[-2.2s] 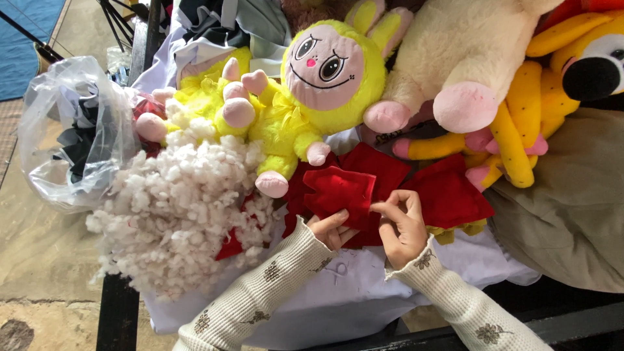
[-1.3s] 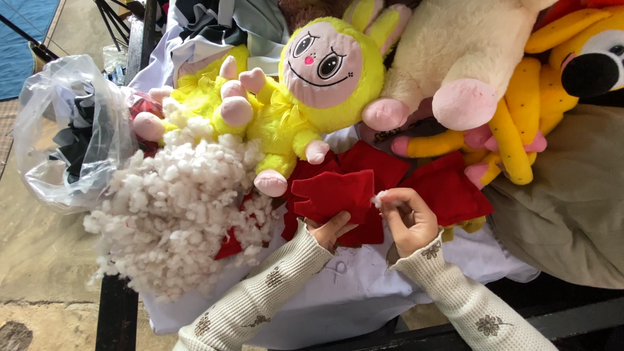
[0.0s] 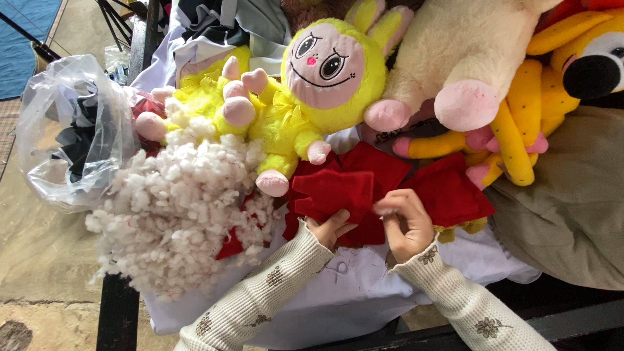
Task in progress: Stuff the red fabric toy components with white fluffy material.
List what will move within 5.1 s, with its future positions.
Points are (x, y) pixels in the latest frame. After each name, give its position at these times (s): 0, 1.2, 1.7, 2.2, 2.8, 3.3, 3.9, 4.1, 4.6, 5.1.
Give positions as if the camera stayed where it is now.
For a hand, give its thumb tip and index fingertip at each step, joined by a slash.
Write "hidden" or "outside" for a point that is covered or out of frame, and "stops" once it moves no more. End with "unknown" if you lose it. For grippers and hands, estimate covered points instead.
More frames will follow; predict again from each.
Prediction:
red fabric toy piece: (335, 195) (347, 212) (350, 223) (340, 209) (342, 212) (350, 215) (355, 213) (354, 212) (356, 214) (358, 214)
left hand: (352, 211)/(337, 192) (363, 215)/(343, 217) (366, 227)/(348, 222) (358, 218)/(343, 206) (369, 224)/(352, 213) (385, 237)/(378, 204) (359, 223)/(349, 219) (356, 216)/(349, 212) (353, 213)/(351, 204) (345, 212)/(336, 210)
right hand: (387, 206)/(376, 209) (368, 217)/(380, 227) (377, 223)/(396, 234) (366, 217)/(390, 210) (363, 226)/(359, 216) (369, 215)/(365, 210) (363, 217)/(361, 223) (361, 219)/(356, 217) (356, 213)/(359, 206) (355, 217)/(360, 190)

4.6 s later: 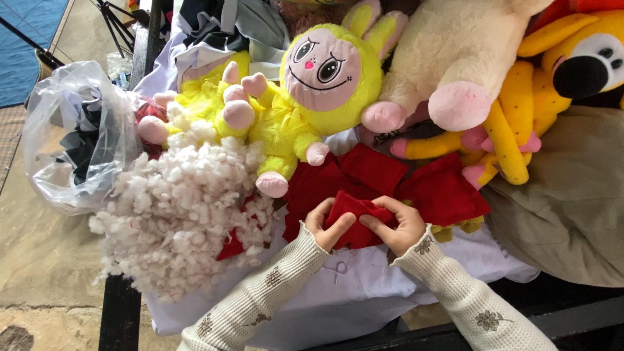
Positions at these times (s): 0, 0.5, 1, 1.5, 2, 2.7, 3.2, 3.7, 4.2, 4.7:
white stuffing wad: hidden hidden hidden hidden hidden hidden (192, 161) (286, 179) (358, 211) (366, 198)
left hand: (355, 216)/(353, 207) (347, 215)/(337, 214) (355, 211)/(349, 206) (225, 193)/(220, 178) (228, 184)/(230, 166) (218, 162)/(211, 161) (210, 150)/(186, 142) (279, 180)/(287, 166) (338, 227)/(348, 194) (188, 165)/(180, 143)
right hand: (358, 216)/(361, 209) (357, 220)/(362, 193) (351, 214)/(357, 208) (367, 204)/(412, 168) (363, 216)/(385, 188) (360, 216)/(369, 195) (360, 217)/(365, 200) (353, 227)/(356, 199) (363, 218)/(368, 202) (373, 209)/(373, 190)

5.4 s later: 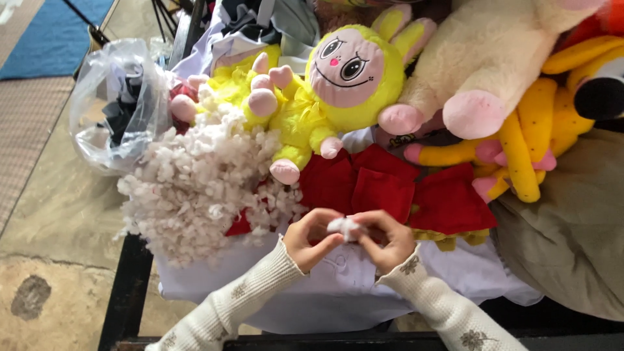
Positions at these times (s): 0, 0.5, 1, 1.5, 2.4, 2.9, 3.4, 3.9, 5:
white stuffing wad: (343, 227) (338, 238) (342, 250) (345, 257) (345, 259) (347, 246) (342, 255) (343, 252) (343, 247)
left hand: (346, 238)/(343, 215) (333, 244)/(328, 241) (339, 255)/(337, 248) (342, 260)/(343, 255) (344, 261)/(344, 255) (341, 256)/(341, 251) (342, 259)/(343, 256) (337, 252)/(337, 248) (340, 255)/(336, 254)
right hand: (349, 231)/(353, 217) (346, 241)/(349, 238) (352, 253)/(350, 240) (350, 250)/(352, 239) (348, 253)/(346, 251) (366, 231)/(361, 224) (349, 255)/(339, 254) (342, 261)/(338, 231) (344, 260)/(349, 243)

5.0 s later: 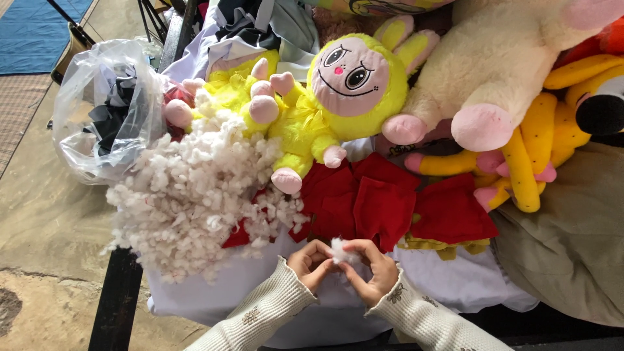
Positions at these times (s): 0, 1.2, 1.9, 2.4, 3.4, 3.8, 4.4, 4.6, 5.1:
white stuffing wad: (340, 252) (346, 250) (338, 253) (328, 253) (336, 249) (335, 252) (365, 228) (335, 252) (392, 213)
white stuffing tuft: hidden hidden hidden hidden hidden hidden (340, 250) (337, 248) (328, 245)
left hand: (336, 260)/(333, 259) (336, 261)/(335, 263) (334, 260)/(337, 258) (340, 256)/(337, 248) (347, 265)/(334, 238) (343, 262)/(337, 240) (336, 253)/(334, 248) (342, 261)/(340, 248) (331, 249)/(327, 241)
right hand: (341, 265)/(346, 248) (359, 253)/(356, 245) (348, 262)/(348, 255) (343, 265)/(336, 249) (354, 238)/(355, 234) (341, 256)/(340, 248) (374, 223)/(372, 222) (342, 256)/(338, 253) (405, 208)/(403, 203)

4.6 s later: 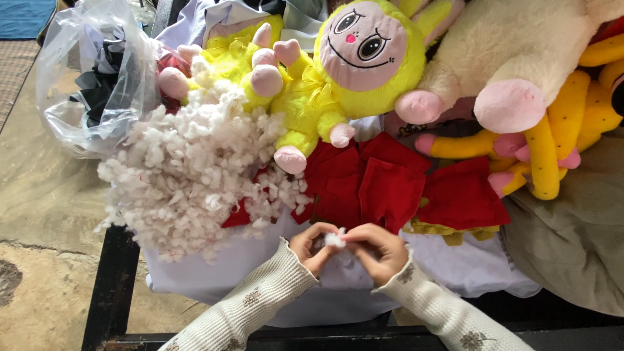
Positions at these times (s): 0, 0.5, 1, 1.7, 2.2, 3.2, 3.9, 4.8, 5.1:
red fabric toy piece: (391, 193) (391, 193) (391, 193) (387, 193) (356, 209) (342, 209) (345, 207) (337, 214) (342, 228)
white stuffing wad: (336, 238) (396, 200) (409, 202) (400, 214) (395, 216) (379, 223) (357, 235) hidden hidden
white stuffing tuft: (338, 234) (330, 230) (302, 197) hidden hidden hidden hidden hidden hidden
left hand: (343, 247)/(341, 234) (332, 235)/(328, 226) (313, 216)/(297, 188) (315, 239)/(332, 232) (337, 252)/(329, 235) (336, 230)/(337, 223) (349, 238)/(348, 233) (354, 248)/(354, 244) (358, 255)/(356, 252)
right hand: (343, 242)/(340, 240) (411, 195)/(409, 190) (420, 190)/(427, 170) (398, 203)/(414, 186) (386, 226)/(381, 219) (381, 230)/(394, 224) (362, 232)/(364, 232) (359, 236)/(361, 230) (360, 238)/(367, 246)

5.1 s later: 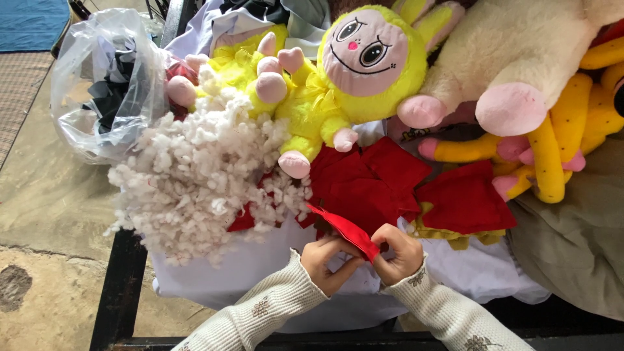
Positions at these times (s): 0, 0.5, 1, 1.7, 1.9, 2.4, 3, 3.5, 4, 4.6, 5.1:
red fabric toy piece: (345, 230) (342, 216) (330, 211) (330, 211) (329, 215) (354, 217) (349, 227) (352, 236) (352, 246) (348, 250) (350, 253)
left hand: (362, 259)/(360, 255) (340, 235)/(343, 230) (329, 231)/(331, 216) (331, 231)/(338, 218) (333, 225)/(333, 214) (354, 251)/(345, 241) (350, 258)/(347, 250) (351, 265)/(350, 259) (350, 266)/(349, 272) (338, 253)/(339, 264) (334, 253)/(343, 251)
right hand: (364, 241)/(371, 249) (358, 247)/(368, 242) (355, 245)/(353, 235) (353, 245)/(347, 238) (354, 253)/(345, 248) (357, 236)/(363, 237) (355, 255)/(351, 253) (356, 257)/(352, 250) (354, 262)/(355, 269) (357, 263)/(362, 279) (353, 267)/(361, 279)

